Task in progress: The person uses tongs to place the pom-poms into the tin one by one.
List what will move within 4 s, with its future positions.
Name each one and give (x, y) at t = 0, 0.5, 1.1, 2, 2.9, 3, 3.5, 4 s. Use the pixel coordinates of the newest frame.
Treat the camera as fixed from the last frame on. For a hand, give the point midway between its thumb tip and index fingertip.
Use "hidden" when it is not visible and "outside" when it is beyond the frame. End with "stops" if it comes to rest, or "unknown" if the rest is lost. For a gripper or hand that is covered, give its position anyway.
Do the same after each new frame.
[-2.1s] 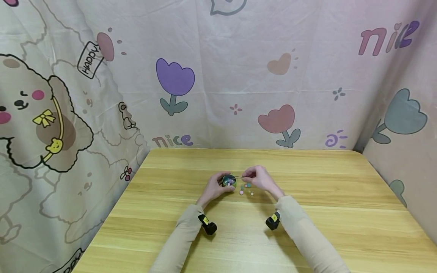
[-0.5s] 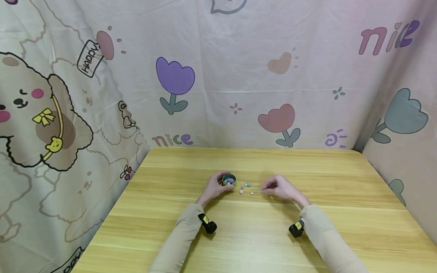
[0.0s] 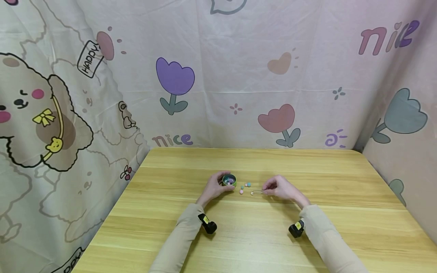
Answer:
small metal tongs: (260, 191) (261, 191) (260, 190) (258, 186) (252, 181) (251, 180) (246, 178) (243, 177)
small white pom-pom: (252, 193) (252, 193) (251, 193) (250, 188) (243, 182) (242, 181) (237, 179) (234, 178)
right hand: (260, 195) (260, 195) (260, 194) (258, 189) (251, 184) (250, 184) (245, 182) (242, 181)

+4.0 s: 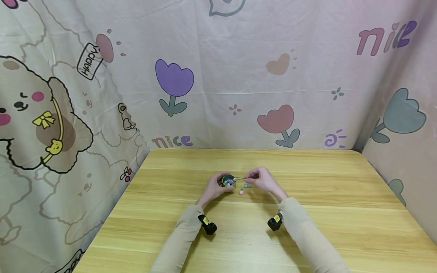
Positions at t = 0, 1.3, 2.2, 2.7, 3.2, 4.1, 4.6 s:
small metal tongs: (242, 178) (255, 182) stops
right hand: (242, 182) (255, 185) (257, 187) (256, 187) (257, 187) (256, 187) (253, 187)

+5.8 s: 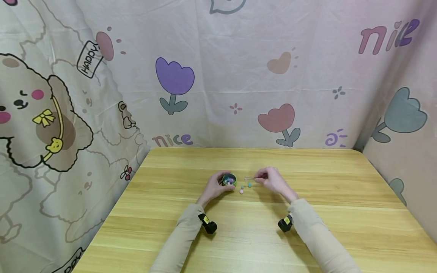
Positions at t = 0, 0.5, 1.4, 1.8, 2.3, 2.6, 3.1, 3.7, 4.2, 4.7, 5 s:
small metal tongs: (253, 178) (250, 176) (242, 176) (240, 177) (241, 177) (240, 177) (240, 178) (240, 178) (242, 178) (245, 178) (250, 179)
small pale pink pom-pom: (246, 179) (242, 176) (235, 178) (233, 178) (234, 179) (234, 178) hidden hidden hidden hidden hidden
right hand: (252, 181) (249, 178) (240, 179) (239, 180) (239, 180) (238, 180) (239, 181) (239, 180) (241, 181) (244, 181) (249, 182)

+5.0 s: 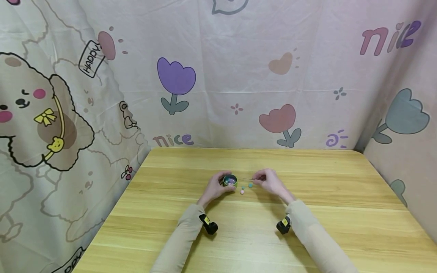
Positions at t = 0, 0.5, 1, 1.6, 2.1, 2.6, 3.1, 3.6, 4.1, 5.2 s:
small metal tongs: (251, 180) (258, 184) (259, 184) (259, 184) (259, 184) (259, 184) (259, 184) (258, 183) (255, 181) (247, 179)
teal pom-pom: (251, 185) (251, 185) (251, 185) (251, 185) (251, 185) (251, 185) (251, 184) (250, 183) (247, 182) (239, 179)
right hand: (250, 183) (257, 188) (258, 187) (258, 187) (259, 187) (258, 187) (259, 187) (258, 185) (255, 184) (246, 182)

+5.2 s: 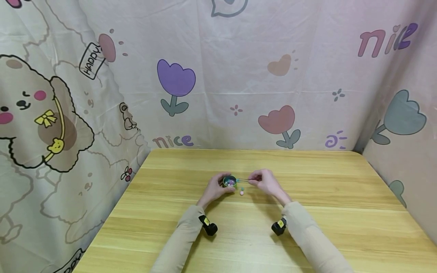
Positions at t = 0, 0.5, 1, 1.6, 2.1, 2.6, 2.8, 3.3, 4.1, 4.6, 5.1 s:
right hand: (245, 183) (242, 182) (240, 182) (249, 187) (252, 190) stops

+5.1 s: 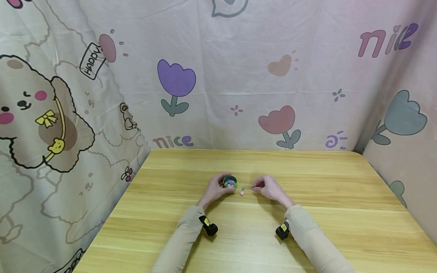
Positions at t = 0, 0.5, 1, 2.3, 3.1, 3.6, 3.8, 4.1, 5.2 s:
small metal tongs: (250, 187) (250, 187) (249, 185) (244, 181) (242, 181) (242, 181) (243, 181) (247, 185) (250, 191)
small green pom-pom: (243, 189) (243, 188) (241, 186) (236, 181) (235, 181) hidden hidden hidden hidden
right hand: (250, 191) (250, 190) (249, 188) (243, 184) (242, 184) (242, 184) (243, 185) (247, 189) (250, 195)

